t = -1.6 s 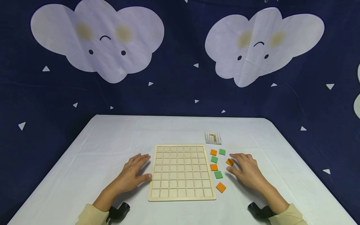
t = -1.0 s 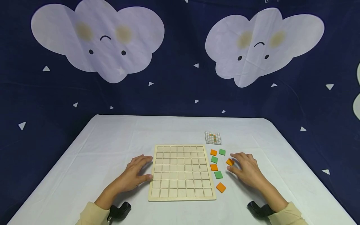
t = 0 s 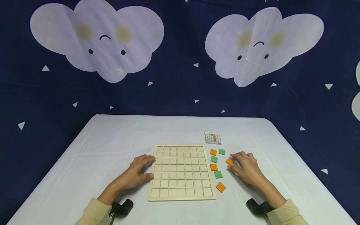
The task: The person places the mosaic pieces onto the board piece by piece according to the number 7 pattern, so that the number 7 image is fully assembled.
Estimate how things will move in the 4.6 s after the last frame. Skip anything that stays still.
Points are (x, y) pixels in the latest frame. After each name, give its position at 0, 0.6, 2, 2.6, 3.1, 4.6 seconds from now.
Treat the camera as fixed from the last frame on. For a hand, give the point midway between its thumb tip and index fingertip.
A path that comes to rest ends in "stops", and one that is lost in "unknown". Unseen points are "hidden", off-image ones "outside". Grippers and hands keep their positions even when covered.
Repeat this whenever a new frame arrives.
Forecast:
orange square mosaic tile: (229, 162) (230, 162) (230, 162) (230, 162) (230, 161) (217, 157)
right hand: (231, 161) (232, 162) (232, 163) (233, 163) (233, 163) (220, 159)

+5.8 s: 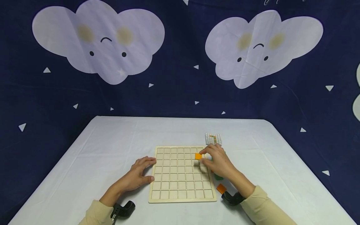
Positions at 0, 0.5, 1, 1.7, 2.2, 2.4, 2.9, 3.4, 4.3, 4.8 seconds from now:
orange square mosaic tile: (198, 156) (190, 155) (185, 154) (179, 153) (175, 152) (174, 152) (173, 152) (173, 154) stops
right hand: (201, 158) (193, 157) (188, 155) (182, 153) (177, 152) (176, 152) (175, 153) (175, 155) stops

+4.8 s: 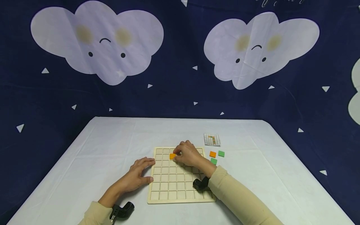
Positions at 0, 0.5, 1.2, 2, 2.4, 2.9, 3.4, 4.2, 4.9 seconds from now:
right hand: (174, 157) (174, 156) (175, 152) (188, 148) (195, 147) (202, 146) (209, 147) (220, 148) (223, 150)

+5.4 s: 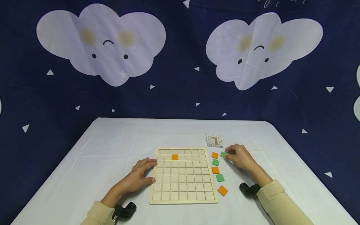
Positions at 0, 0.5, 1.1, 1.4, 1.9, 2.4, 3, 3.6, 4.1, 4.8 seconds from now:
green square mosaic tile: (223, 154) (223, 154) (224, 154) (224, 154) (223, 153) (220, 152) (212, 151) (204, 151) (198, 151) (191, 151)
right hand: (227, 154) (226, 155) (227, 155) (227, 156) (226, 154) (223, 153) (215, 152) (207, 152) (201, 152) (193, 152)

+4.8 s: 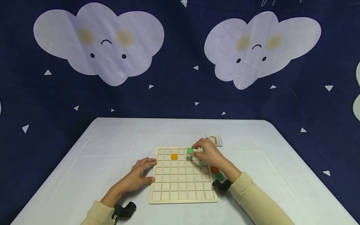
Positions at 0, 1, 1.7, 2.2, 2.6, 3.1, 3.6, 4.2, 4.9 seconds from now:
green square mosaic tile: (190, 151) (184, 152) (180, 152) (181, 154) (180, 156) stops
right hand: (192, 152) (185, 153) (183, 153) (183, 154) (182, 157) (182, 158) (182, 157) (183, 155) (193, 150)

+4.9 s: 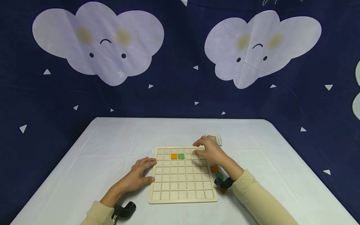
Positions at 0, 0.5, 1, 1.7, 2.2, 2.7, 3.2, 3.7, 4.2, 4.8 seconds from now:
right hand: (194, 150) (205, 149) (211, 150) (217, 152) (220, 154) (221, 155) (219, 155) (217, 155) stops

